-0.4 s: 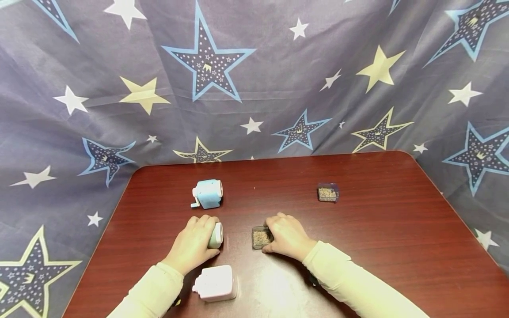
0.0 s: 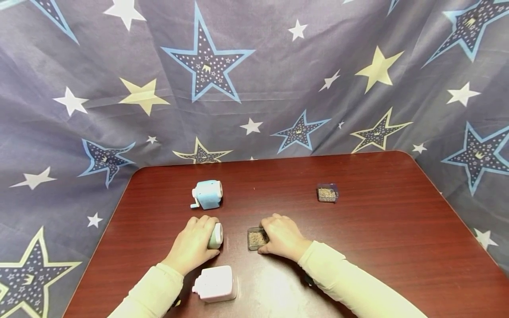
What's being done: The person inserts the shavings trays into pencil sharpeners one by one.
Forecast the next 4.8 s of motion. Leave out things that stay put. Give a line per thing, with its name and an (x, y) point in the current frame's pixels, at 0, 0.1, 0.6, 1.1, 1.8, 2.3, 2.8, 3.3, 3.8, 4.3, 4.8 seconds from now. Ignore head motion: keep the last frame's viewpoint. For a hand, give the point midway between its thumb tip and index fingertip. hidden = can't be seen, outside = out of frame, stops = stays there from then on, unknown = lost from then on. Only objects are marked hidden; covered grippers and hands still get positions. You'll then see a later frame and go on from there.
smoky grey transparent shavings tray: (258, 238) (255, 239) (250, 240) (246, 241) (239, 241) (235, 243) (232, 244) stops
right hand: (256, 241) (254, 242) (248, 242) (244, 243) (239, 244) (234, 245) (230, 246) (228, 246) (227, 244) (227, 242) (223, 239)

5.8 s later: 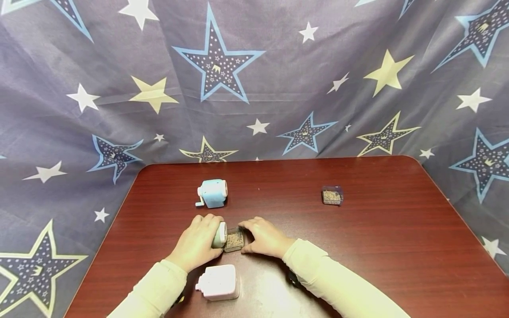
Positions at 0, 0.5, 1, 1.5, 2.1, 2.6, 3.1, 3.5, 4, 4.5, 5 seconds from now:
right hand: (234, 236) (233, 235) (232, 236) (230, 237) (228, 237) (226, 238) (227, 236) (226, 236) (224, 237) stops

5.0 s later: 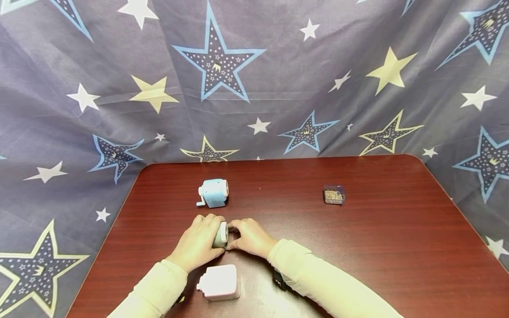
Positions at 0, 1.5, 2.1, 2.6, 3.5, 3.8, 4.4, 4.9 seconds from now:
left hand: (217, 235) (223, 230) (224, 212) (218, 194) (217, 186) (216, 187) (218, 191) (218, 193)
right hand: (221, 236) (232, 229) (277, 197) (309, 187) (326, 193) stops

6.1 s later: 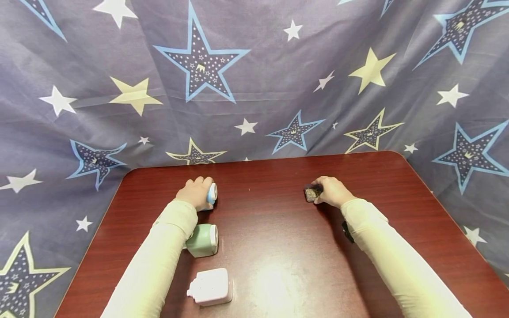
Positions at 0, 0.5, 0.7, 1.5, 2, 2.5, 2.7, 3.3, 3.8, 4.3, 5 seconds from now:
dark blue transparent shavings tray: (313, 193) (309, 193) (308, 193) (302, 193) (299, 193) (296, 193) (295, 193) (291, 193) (289, 193) (287, 193) (284, 194)
right hand: (306, 192) (303, 193) (302, 193) (295, 193) (292, 193) (290, 193) (289, 193) (285, 193) (283, 194) (281, 194) (277, 194)

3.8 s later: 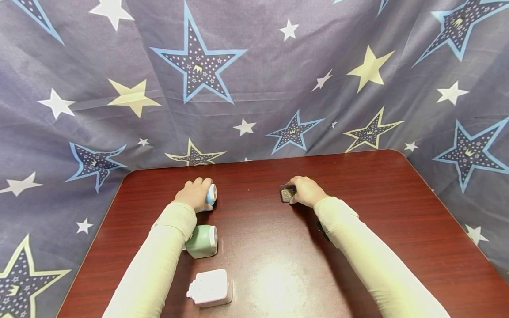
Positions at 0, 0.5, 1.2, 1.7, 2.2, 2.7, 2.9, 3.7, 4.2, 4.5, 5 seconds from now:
dark blue transparent shavings tray: (288, 193) (286, 193) (283, 194) (280, 195) (276, 194) (274, 195) (273, 195) (268, 196) (264, 197) (262, 198) (259, 199)
right hand: (282, 194) (281, 194) (277, 194) (275, 195) (270, 195) (268, 195) (267, 195) (263, 196) (259, 197) (257, 198) (254, 198)

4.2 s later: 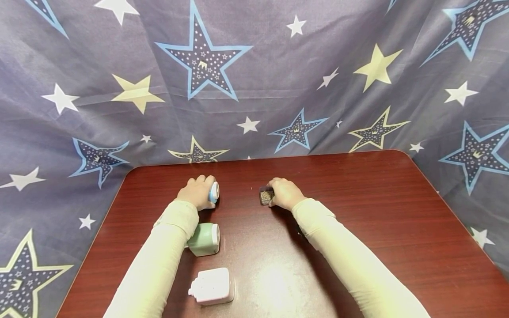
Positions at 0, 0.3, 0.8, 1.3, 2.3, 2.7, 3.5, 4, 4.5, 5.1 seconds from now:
dark blue transparent shavings tray: (267, 196) (265, 197) (262, 198) (260, 198) (254, 199) (254, 199) (256, 198) (251, 198) (246, 198) (240, 200)
right hand: (262, 196) (260, 197) (257, 197) (255, 198) (249, 199) (247, 197) (251, 197) (247, 197) (242, 197) (235, 198)

